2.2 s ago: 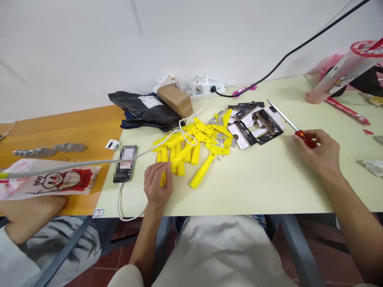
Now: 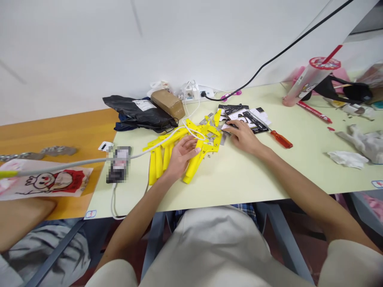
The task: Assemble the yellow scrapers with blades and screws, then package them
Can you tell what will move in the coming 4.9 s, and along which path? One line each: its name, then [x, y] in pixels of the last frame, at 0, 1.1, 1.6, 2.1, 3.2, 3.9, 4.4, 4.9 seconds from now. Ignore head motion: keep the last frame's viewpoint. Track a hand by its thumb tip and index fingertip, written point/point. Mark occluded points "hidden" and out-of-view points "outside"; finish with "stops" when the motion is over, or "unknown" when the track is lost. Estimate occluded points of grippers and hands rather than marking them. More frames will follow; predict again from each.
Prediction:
yellow scraper body: [186, 142] [200, 154] [200, 156] [201, 156] [202, 157] [203, 161] [201, 164] [198, 167]
metal scraper blade: hidden hidden hidden [227, 137] [225, 131] [220, 138] [220, 144] [211, 149]
left hand: [200, 150]/[196, 138] [202, 150]/[204, 141] [204, 151]/[205, 142] [203, 150]/[205, 142] [213, 152]/[211, 137] [212, 161]/[212, 145] [212, 158]/[212, 148] [212, 153]/[211, 148]
right hand: [231, 136]/[222, 131] [226, 144]/[223, 136] [226, 142]/[226, 134] [225, 144]/[232, 138] [217, 120]/[219, 117] [216, 137]/[211, 127] [213, 143]/[211, 134] [209, 141]/[206, 143]

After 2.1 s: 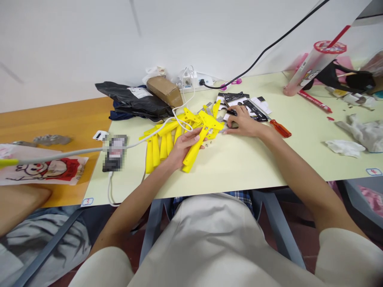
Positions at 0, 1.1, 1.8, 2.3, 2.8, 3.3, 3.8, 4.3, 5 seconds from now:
yellow scraper body: [199, 143] [200, 145] [201, 148] [199, 150] [196, 154] [190, 145] [192, 148] [194, 151] [197, 156]
metal scraper blade: [226, 126] [224, 117] [218, 124] [218, 131] [209, 136] [199, 125] [203, 130] [205, 133] [213, 143]
yellow clamp plate: hidden hidden hidden hidden hidden [210, 119] [210, 116] [220, 118] [213, 139]
left hand: [201, 137]/[203, 129] [211, 139]/[209, 125] [210, 147]/[211, 132] [210, 144]/[211, 136] [210, 139]/[209, 136] [198, 129]/[194, 129] [203, 132]/[200, 131] [206, 135]/[205, 135] [212, 141]/[211, 143]
right hand: [223, 133]/[231, 128] [216, 104]/[218, 103] [215, 122]/[210, 114] [211, 130]/[210, 121] [207, 126]/[204, 130] [217, 122]/[220, 121] [214, 120]/[216, 119] [223, 107]/[226, 105] [204, 127]/[204, 124]

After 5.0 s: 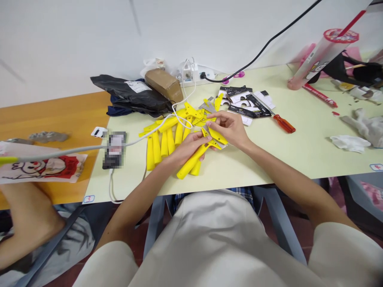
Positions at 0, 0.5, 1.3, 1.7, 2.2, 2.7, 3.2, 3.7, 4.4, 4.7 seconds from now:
metal scraper blade: [215, 140] [215, 137] hidden hidden [212, 130] [212, 130] [214, 131] [214, 131] [214, 131] [205, 121]
yellow clamp plate: [216, 135] [215, 137] [208, 132] [206, 130] [206, 130] [209, 134] [211, 135] [212, 135] [211, 135] [203, 126]
left hand: [215, 137]/[214, 139] [213, 140]/[211, 141] [213, 135]/[212, 133] [211, 132]/[211, 130] [210, 132]/[212, 132] [213, 136]/[213, 135] [215, 139]/[213, 135] [215, 138]/[214, 136] [214, 138]/[213, 135] [207, 128]/[207, 125]
right hand: [207, 123]/[207, 120] [204, 127]/[206, 124] [205, 124]/[207, 126] [205, 128]/[207, 129] [205, 130]/[208, 131] [205, 128]/[207, 129] [207, 129]/[209, 129] [208, 131]/[211, 131] [209, 132]/[211, 131] [216, 113]/[217, 117]

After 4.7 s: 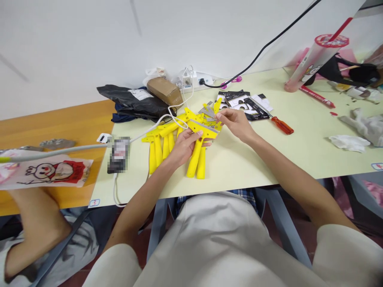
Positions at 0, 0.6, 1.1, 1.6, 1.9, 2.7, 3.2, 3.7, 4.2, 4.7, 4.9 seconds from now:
metal scraper blade: [204, 125] [194, 120] [194, 122] [193, 121] [193, 122] [196, 124] [196, 124] [197, 124] hidden hidden hidden
yellow clamp plate: [202, 130] [193, 124] [193, 126] [192, 125] [192, 126] [195, 129] [195, 128] [196, 128] [202, 133] stops
left hand: [206, 132]/[206, 129] [197, 126]/[196, 123] [196, 126]/[194, 127] [194, 125]/[193, 126] [194, 126]/[193, 126] [199, 128]/[197, 127] [199, 127]/[198, 126] [201, 128]/[199, 127] [210, 136]/[207, 134] stops
right hand: [214, 117]/[215, 121] [216, 127]/[214, 127] [217, 125]/[215, 124] [209, 129]/[209, 127] [210, 129]/[211, 128] [213, 128]/[214, 128] [214, 126]/[213, 127] [213, 119]/[212, 121] [205, 128]/[205, 132] [200, 131]/[201, 134] [201, 130]/[201, 133]

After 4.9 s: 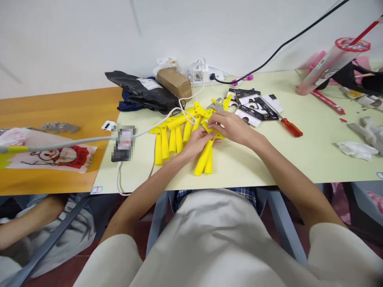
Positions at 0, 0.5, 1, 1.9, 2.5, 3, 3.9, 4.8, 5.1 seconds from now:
yellow scraper body: [206, 149] [208, 146] [207, 146] [210, 138] [212, 131] [218, 127] [216, 137] [215, 139] [213, 138]
metal scraper blade: hidden hidden [209, 123] [222, 118] hidden hidden [231, 116] [226, 118] [223, 116]
yellow clamp plate: [210, 129] [211, 129] [208, 127] [220, 122] [234, 119] [231, 120] [228, 120] [224, 123] [221, 121]
left hand: [220, 131]/[217, 131] [219, 129]/[216, 128] [216, 127]/[214, 126] [225, 126]/[218, 120] [237, 125]/[228, 118] [235, 140]/[239, 122] [229, 123]/[213, 120] [223, 126]/[214, 125] [221, 123]/[210, 124]
right hand: [212, 125]/[211, 128] [215, 128]/[215, 128] [213, 127]/[216, 126] [230, 137]/[223, 129] [241, 127]/[233, 127] [245, 126]/[233, 126] [234, 121]/[231, 122] stops

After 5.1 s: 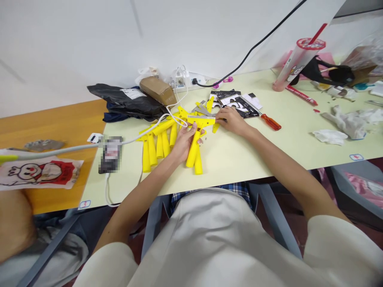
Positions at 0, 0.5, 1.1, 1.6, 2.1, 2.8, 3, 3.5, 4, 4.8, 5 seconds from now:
red-handled screwdriver: [262, 116] [262, 116] [262, 116] [262, 116] [262, 116] [262, 116] [262, 116] [262, 118] [271, 76] [215, 60] [211, 64]
metal scraper blade: [202, 117] [202, 117] [198, 118] [197, 118] [199, 119] [203, 120] [202, 120] [193, 117] stops
yellow clamp plate: [201, 122] [201, 122] [197, 122] [197, 122] [198, 124] [202, 124] [201, 124] [193, 121] stops
left hand: [201, 124]/[192, 126] [200, 124]/[192, 126] [200, 124]/[192, 126] [201, 124]/[192, 126] [202, 125]/[193, 126] [202, 127]/[194, 128] [202, 126]/[193, 127] [194, 122]/[186, 125] stops
right hand: [215, 120]/[214, 123] [217, 119]/[216, 121] [211, 122]/[206, 123] [206, 128]/[209, 126] [206, 128]/[211, 123] [207, 125]/[209, 124] [207, 125]/[208, 123] [252, 119]/[263, 109] [268, 81]/[283, 68] [221, 54]/[210, 8] [216, 59]/[203, 22]

